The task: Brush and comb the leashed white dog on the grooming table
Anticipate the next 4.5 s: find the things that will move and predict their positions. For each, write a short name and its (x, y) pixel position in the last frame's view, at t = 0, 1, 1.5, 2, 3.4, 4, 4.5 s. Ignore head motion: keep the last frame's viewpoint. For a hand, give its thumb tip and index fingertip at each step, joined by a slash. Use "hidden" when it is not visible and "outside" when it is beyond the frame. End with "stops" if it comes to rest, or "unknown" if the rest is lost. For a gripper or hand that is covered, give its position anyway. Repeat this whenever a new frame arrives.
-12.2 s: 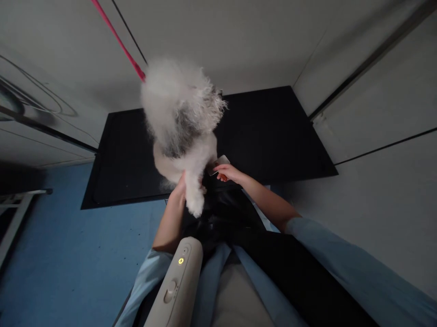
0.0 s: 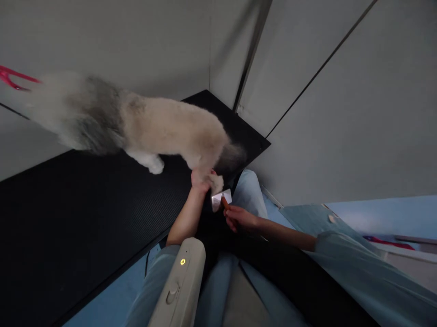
slicker brush with orange handle: (223, 201) (218, 191) (217, 179) (240, 155) (218, 168) (217, 189) (227, 168)
fluffy white dog: (150, 125) (165, 125) (163, 129) (171, 124) (216, 122) (225, 128) (225, 123)
left hand: (198, 161)/(205, 168) (197, 160)/(202, 170) (190, 173)/(189, 180) (196, 177)/(193, 179) (211, 126)/(214, 133) (206, 127)/(208, 146) (200, 124)/(202, 143)
right hand: (224, 206)/(226, 209) (219, 195)/(219, 205) (217, 184)/(218, 187) (233, 162)/(231, 166) (214, 182)/(216, 187) (216, 187)/(218, 193) (221, 189)/(222, 192)

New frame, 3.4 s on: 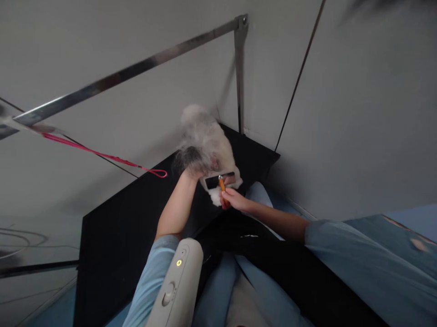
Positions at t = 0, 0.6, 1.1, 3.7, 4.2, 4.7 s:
slicker brush with orange handle: (221, 183) (221, 200) (228, 182) (227, 174) (227, 171) (231, 157)
fluffy white dog: (212, 150) (220, 152) (221, 149) (219, 147) hidden hidden
left hand: (210, 153)/(210, 157) (207, 154)/(209, 167) (204, 152)/(206, 165) (210, 167)/(212, 160) unknown
right hand: (219, 193)/(222, 198) (220, 197)/(223, 203) (225, 199)/(226, 202) (232, 162)/(232, 160) (230, 159)/(230, 154) (232, 157)/(233, 152)

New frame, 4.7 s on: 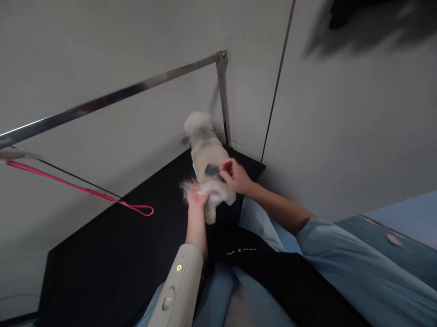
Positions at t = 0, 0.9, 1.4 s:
slicker brush with orange handle: (218, 170) (197, 228) (208, 206)
fluffy white dog: hidden (185, 190) (160, 199)
right hand: (220, 170)/(221, 165) (191, 224)/(191, 218) (203, 199)/(204, 195)

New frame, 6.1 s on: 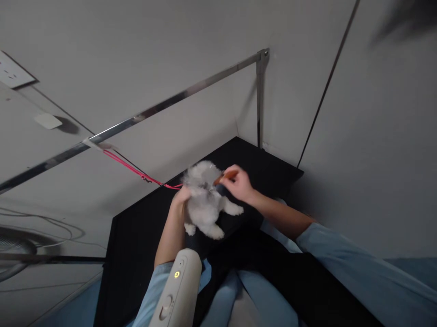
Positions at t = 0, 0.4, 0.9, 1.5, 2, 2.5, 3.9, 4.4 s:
slicker brush with orange handle: (221, 180) (204, 209) (208, 212) (206, 195) (202, 206) (204, 215) (196, 184) (181, 206)
fluffy white dog: hidden (207, 194) (205, 193) (203, 192) (201, 191) (200, 196) (193, 193) (190, 192)
right hand: (222, 180)/(226, 176) (208, 223)/(208, 227) (205, 221)/(210, 220) (205, 207)/(207, 212) (200, 211)/(202, 214) (201, 216)/(204, 220) (194, 200)/(197, 202) (183, 208)/(184, 210)

